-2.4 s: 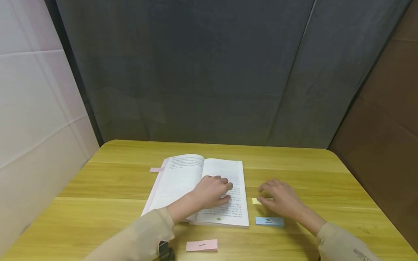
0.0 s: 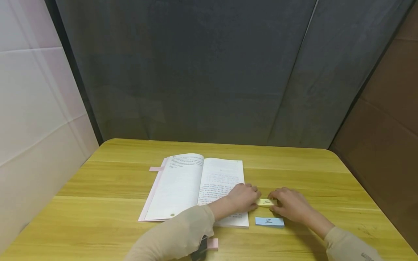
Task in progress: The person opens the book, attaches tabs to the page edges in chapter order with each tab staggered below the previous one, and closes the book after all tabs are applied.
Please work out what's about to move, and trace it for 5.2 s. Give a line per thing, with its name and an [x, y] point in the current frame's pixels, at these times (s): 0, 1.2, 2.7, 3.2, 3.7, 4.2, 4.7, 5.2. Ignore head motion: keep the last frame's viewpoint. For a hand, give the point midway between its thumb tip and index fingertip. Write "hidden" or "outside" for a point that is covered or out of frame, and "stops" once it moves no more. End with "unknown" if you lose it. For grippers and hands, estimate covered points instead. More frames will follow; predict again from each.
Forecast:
yellow sticky tab pad: [266, 202] [246, 196] [232, 203] stops
left hand: [247, 201] [230, 195] [213, 204] stops
right hand: [259, 203] [244, 196] [226, 204] [233, 201] stops

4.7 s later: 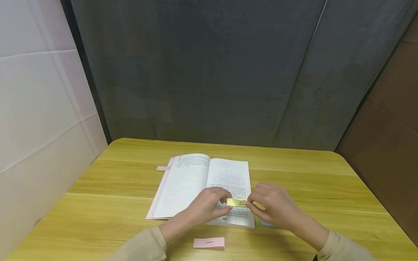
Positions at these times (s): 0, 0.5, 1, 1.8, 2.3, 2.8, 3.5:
yellow sticky tab pad: [239, 203] [239, 204] [250, 225] [253, 247] stops
single yellow sticky tab: [238, 202] [237, 201] [245, 187] [248, 178] [247, 176] [249, 170] [251, 174]
left hand: [223, 203] [221, 204] [229, 223] [232, 244] [234, 242] [229, 200] [228, 183]
right hand: [238, 203] [240, 203] [249, 189] [251, 180] [249, 177] [250, 170] [249, 174]

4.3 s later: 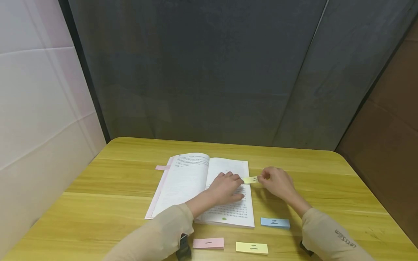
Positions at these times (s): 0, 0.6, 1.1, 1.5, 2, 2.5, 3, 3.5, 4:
left hand: [234, 188] [239, 191] [240, 191] [237, 190] [241, 189] [239, 189] [237, 190] [233, 192] [218, 212]

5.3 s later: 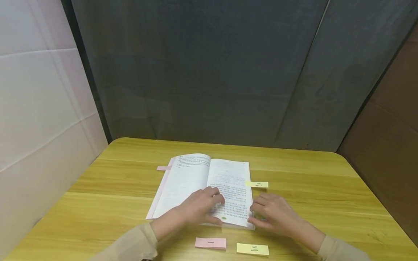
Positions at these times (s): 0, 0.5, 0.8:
single yellow sticky tab: [257, 184] [252, 186] [251, 176]
left hand: [213, 213] [208, 208] [205, 204]

